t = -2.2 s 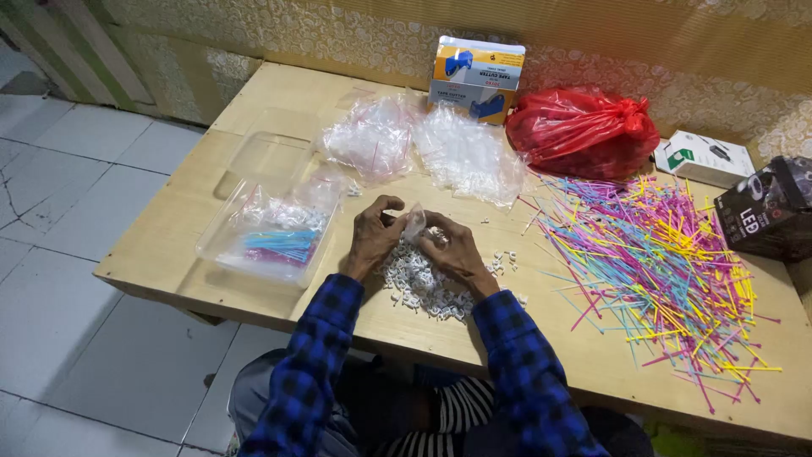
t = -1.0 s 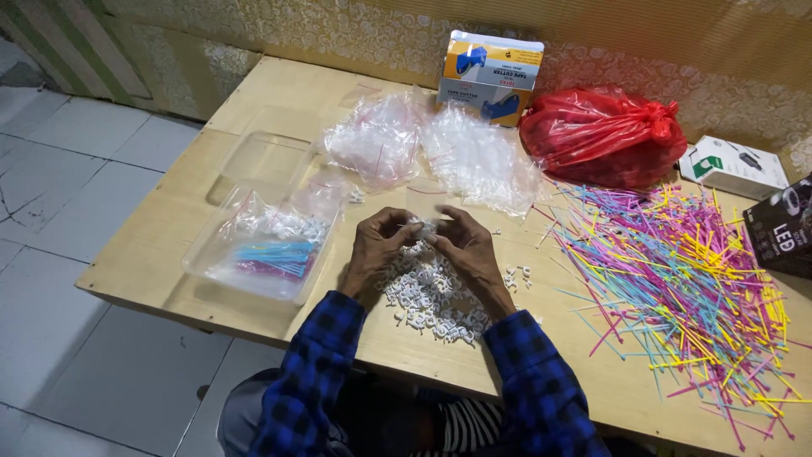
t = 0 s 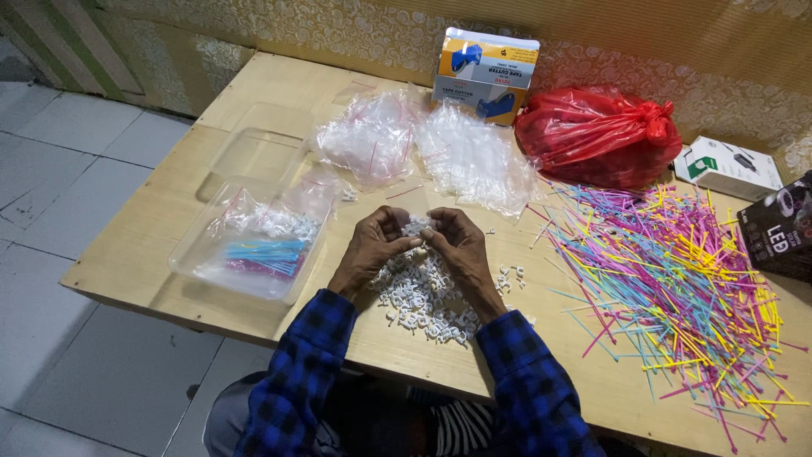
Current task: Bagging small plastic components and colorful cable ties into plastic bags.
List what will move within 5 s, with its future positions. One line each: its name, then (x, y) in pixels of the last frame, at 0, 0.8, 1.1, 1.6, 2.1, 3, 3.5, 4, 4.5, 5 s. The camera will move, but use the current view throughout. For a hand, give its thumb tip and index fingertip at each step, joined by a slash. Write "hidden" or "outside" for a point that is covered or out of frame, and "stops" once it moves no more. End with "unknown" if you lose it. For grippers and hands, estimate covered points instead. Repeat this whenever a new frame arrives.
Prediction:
small clear bag of white clips: (415, 221) (412, 225) (412, 229) (404, 230) (309, 214) (297, 223) (301, 231) (301, 223) stops
left hand: (422, 241)/(410, 217) (410, 220)/(406, 219) (407, 217)/(403, 213) (392, 226)/(386, 220) (290, 210)/(270, 198) (294, 226)/(270, 209) (293, 226)/(282, 204) (293, 200)/(284, 190) (422, 240)/(423, 224) (447, 234)/(457, 203)
right hand: (423, 231)/(431, 213) (425, 229)/(428, 215) (430, 229)/(435, 217) (426, 228)/(428, 218) (328, 201)/(338, 192) (305, 253)/(315, 249) (308, 255)/(321, 249) (329, 248)/(330, 222) (442, 221)/(446, 214) (476, 180)/(496, 155)

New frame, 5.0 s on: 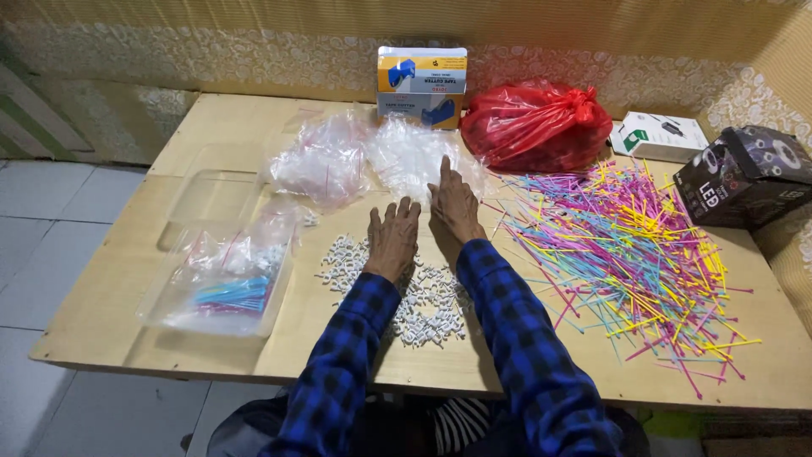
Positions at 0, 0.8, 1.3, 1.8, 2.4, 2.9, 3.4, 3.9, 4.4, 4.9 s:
clear zip bag: hidden (467, 196) (454, 195) (446, 212) (460, 223) (450, 220) (454, 221) (452, 221) (444, 220) (451, 220)
left hand: (412, 241)/(416, 210) (434, 216)/(431, 198) (434, 195)/(419, 181) (424, 193)/(420, 192) (475, 226)/(456, 212) (439, 216)/(441, 212) (445, 219)/(444, 218) (442, 210)/(439, 215) (438, 209)/(437, 209) (448, 212)/(445, 208)
right hand: (431, 185)/(446, 159) (456, 202)/(456, 203) (495, 191)/(488, 191) (469, 210)/(467, 207) (467, 204)/(464, 209) (456, 211)/(454, 215) (468, 208)/(462, 212) (464, 208)/(459, 213) (450, 230)/(444, 225) (446, 229)/(460, 227)

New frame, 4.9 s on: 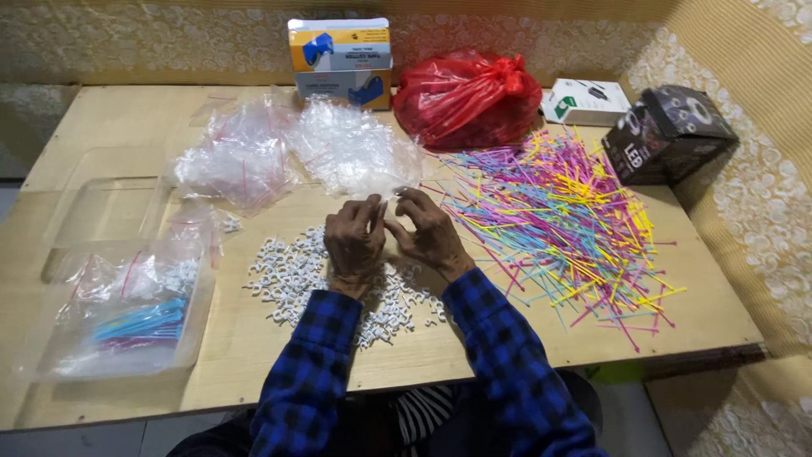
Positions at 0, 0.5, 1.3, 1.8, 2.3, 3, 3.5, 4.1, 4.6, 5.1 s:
clear zip bag: (388, 209) (390, 220) (435, 235) (441, 241) (442, 244) (438, 246) stops
left hand: (384, 202)/(380, 197) (373, 199)/(372, 203) (420, 215)/(421, 216) (426, 221)/(427, 223) (426, 228)/(427, 229) (420, 230)/(421, 232) stops
right hand: (384, 220)/(398, 216) (412, 211)/(407, 194) (547, 208)/(575, 186) (562, 199)/(559, 187) (555, 235)/(545, 228) (522, 209)/(524, 196) (538, 210)/(530, 206) (540, 218)/(526, 210) (520, 217)/(515, 211) (523, 227)/(522, 228)

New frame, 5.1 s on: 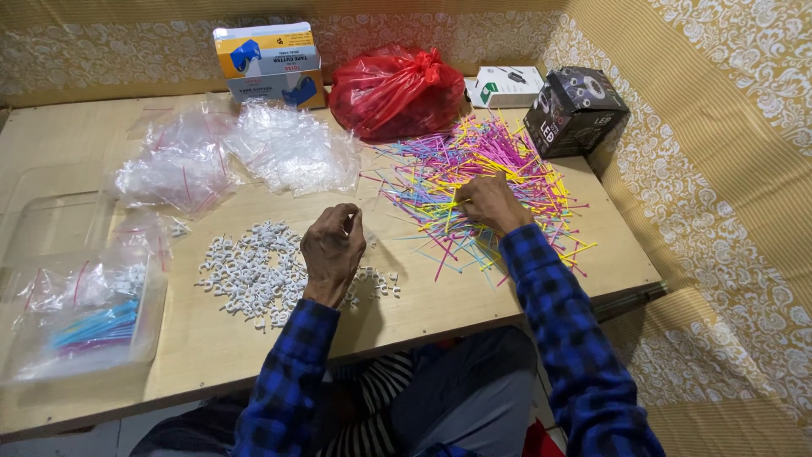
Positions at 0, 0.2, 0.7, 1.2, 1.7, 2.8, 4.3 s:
yellow cable tie: hidden hidden (448, 193) (426, 208) (416, 185) hidden hidden
right hand: (462, 205)/(461, 205) (464, 202)/(461, 201) (454, 196)/(446, 185) (429, 209)/(425, 204) (437, 182)/(426, 179) (452, 213)/(441, 209) (443, 197)/(432, 194)

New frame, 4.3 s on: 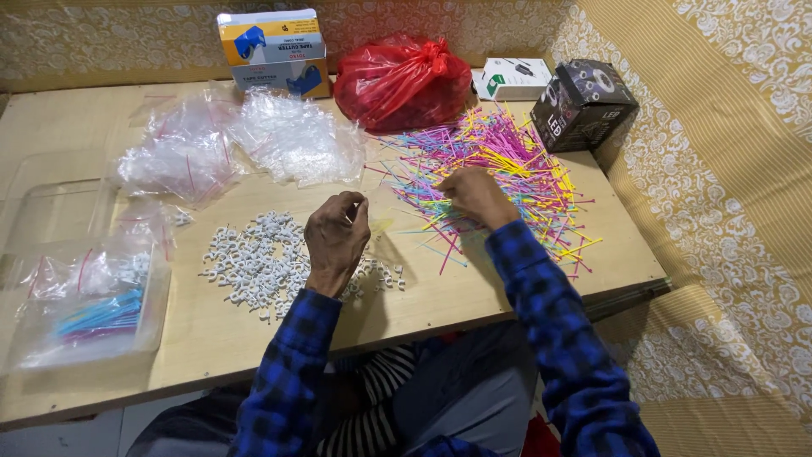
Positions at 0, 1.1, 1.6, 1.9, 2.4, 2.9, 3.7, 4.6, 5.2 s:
yellow cable tie: (443, 190) (455, 156) (386, 215) hidden hidden hidden hidden hidden hidden
yellow cable tie: hidden hidden hidden hidden (474, 170) (488, 151) (435, 193) hidden hidden
right hand: (449, 192)/(438, 188) (443, 166)/(448, 160) (390, 205)/(385, 189) (444, 181)/(436, 174) (472, 181)/(469, 181) (486, 156)/(488, 146) (446, 192)/(444, 184) (442, 211)/(441, 199) (443, 204)/(440, 202)

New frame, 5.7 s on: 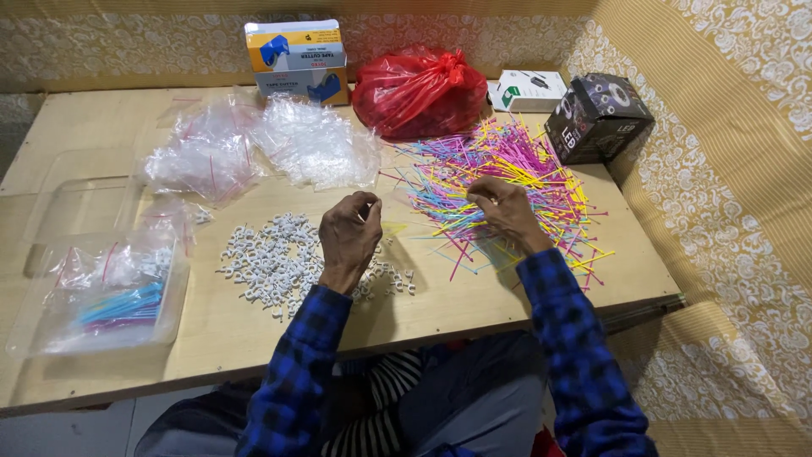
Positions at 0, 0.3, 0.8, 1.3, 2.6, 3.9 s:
right hand: (470, 197)/(465, 189) (457, 192)/(448, 187) (458, 207)/(453, 200) (463, 194)/(460, 184) (460, 192)/(449, 185) (481, 223)/(479, 218)

